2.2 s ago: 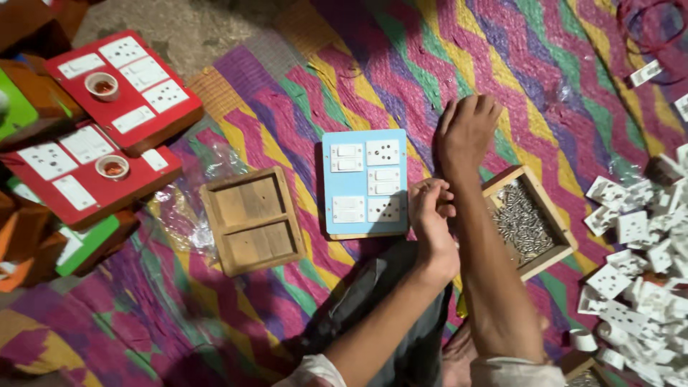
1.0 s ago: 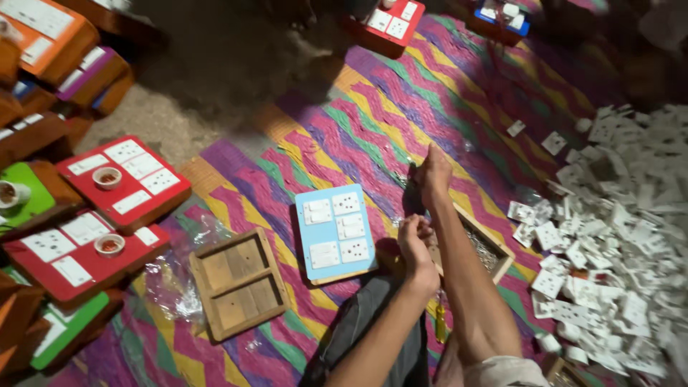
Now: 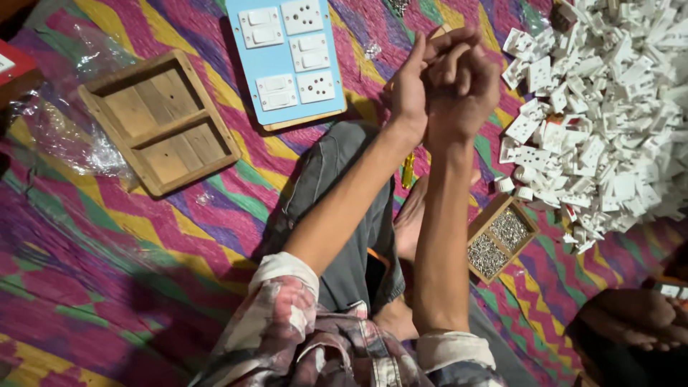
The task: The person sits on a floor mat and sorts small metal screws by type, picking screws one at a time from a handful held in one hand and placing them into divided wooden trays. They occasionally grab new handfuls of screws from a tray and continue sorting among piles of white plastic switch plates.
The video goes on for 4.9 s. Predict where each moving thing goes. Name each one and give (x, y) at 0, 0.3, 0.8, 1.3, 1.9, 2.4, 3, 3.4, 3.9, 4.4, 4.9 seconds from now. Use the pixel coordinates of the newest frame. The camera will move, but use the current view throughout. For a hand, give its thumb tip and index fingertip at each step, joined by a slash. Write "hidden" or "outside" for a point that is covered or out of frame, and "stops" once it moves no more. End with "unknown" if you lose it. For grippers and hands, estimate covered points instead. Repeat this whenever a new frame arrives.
handful of small metal screws: hidden (428, 99) (430, 97) (428, 90) (434, 108) (435, 123) (441, 113) (440, 117) (443, 117) (446, 112) (435, 107)
left hand: (418, 38)/(466, 36) (421, 48)/(466, 51) (422, 48)/(464, 56) (414, 43)/(457, 41) (422, 71)/(432, 89) (420, 83)/(435, 94) (417, 76)/(457, 83) (414, 80)/(463, 89) (419, 77)/(464, 83) (428, 78)/(466, 96) (417, 76)/(448, 87)
right hand: (484, 49)/(468, 83) (485, 77)/(466, 107) (531, 88)/(481, 114) (557, 124)/(519, 118) (539, 162)/(523, 143) (571, 180)/(535, 131) (484, 135)/(495, 119) (457, 126)/(471, 114) (489, 126)/(493, 120) (443, 113)/(463, 105) (438, 103)/(454, 104)

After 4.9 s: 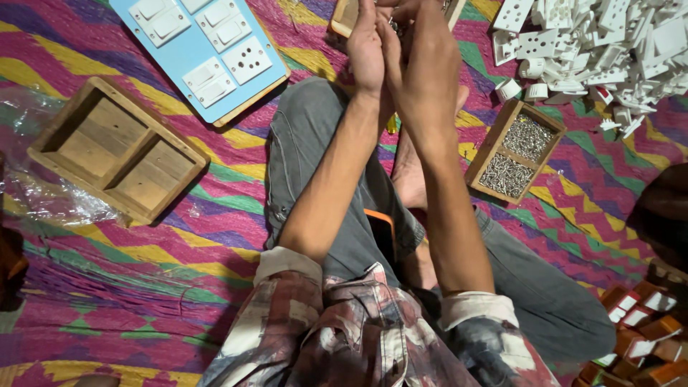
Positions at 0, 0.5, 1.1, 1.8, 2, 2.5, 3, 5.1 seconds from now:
left hand: outside outside/(377, 8) outside outside/(383, 17) outside/(377, 17) outside/(398, 6) (385, 2)/outside outside
right hand: (384, 21)/(403, 15) (443, 13)/(437, 22) (387, 44)/(416, 13) (388, 40)/(403, 21) (404, 23)/(414, 24) outside (452, 20)/(438, 19) (537, 10)/outside

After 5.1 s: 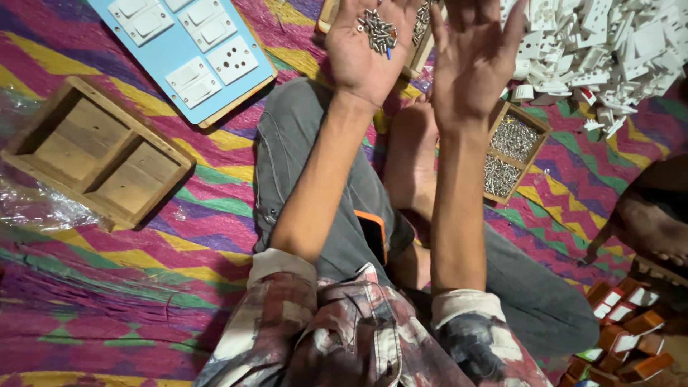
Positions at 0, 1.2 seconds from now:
left hand: outside outside/(370, 8)
right hand: (521, 12)/outside (399, 21)/(400, 9)

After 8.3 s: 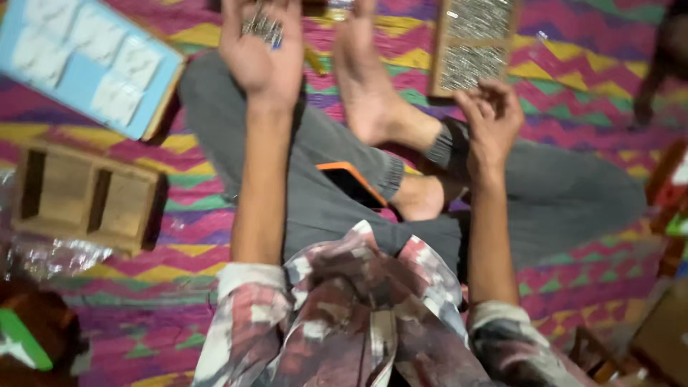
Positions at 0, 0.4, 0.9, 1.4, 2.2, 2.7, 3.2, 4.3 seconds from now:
handful of small metal screws: (262, 28) (353, 97) (373, 90) (370, 101) (371, 98) (365, 98) (362, 95) (353, 93)
left hand: outside/(264, 5) (338, 50)/(385, 38) (357, 41)/(408, 31) (349, 57)/(403, 46) (351, 62)/(397, 55) (340, 64)/(387, 58) (349, 66)/(396, 65) (338, 62)/(372, 62)
right hand: (461, 97)/(482, 82) (490, 23)/(505, 19) (428, 104)/(430, 95) (393, 96)/(388, 81) (400, 104)/(398, 93) (358, 110)/(376, 88) (362, 108)/(376, 97) (475, 82)/(416, 59)

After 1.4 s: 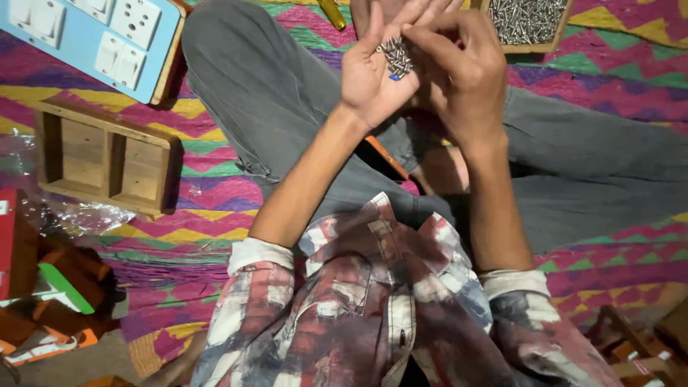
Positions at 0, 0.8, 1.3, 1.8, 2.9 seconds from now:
handful of small metal screws: (396, 57) (396, 54) (389, 54) (386, 50) (376, 48)
left hand: (373, 3)/outside (374, 9)/outside (362, 11)/(417, 3) (372, 14)/(428, 12) (359, 9)/(399, 9)
right hand: (421, 53)/(416, 34) (429, 62)/(428, 48) (380, 70)/(402, 43) (385, 67)/(401, 54) (525, 34)/(453, 5)

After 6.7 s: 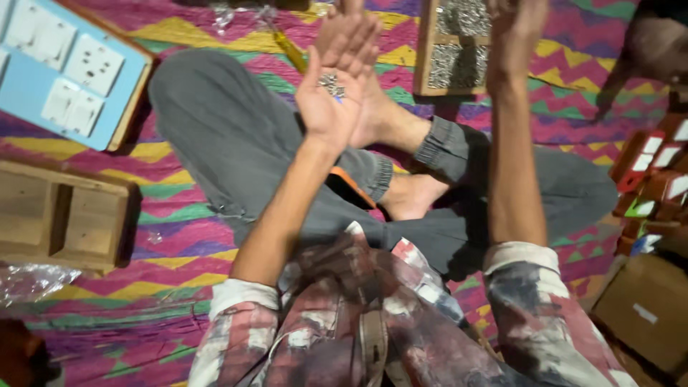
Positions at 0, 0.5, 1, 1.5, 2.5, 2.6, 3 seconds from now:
handful of small metal screws: (332, 86) (344, 86) (346, 89) (344, 88) stops
left hand: (310, 43)/(356, 21) (324, 41)/(373, 24) (314, 47)/(372, 30) (313, 48)/(371, 30) (320, 54)/(370, 40) stops
right hand: outside (473, 39)/(465, 27) (360, 109)/(366, 82) (357, 109)/(363, 94) (351, 110)/(362, 99) (352, 110)/(363, 98) (389, 94)/(390, 92)

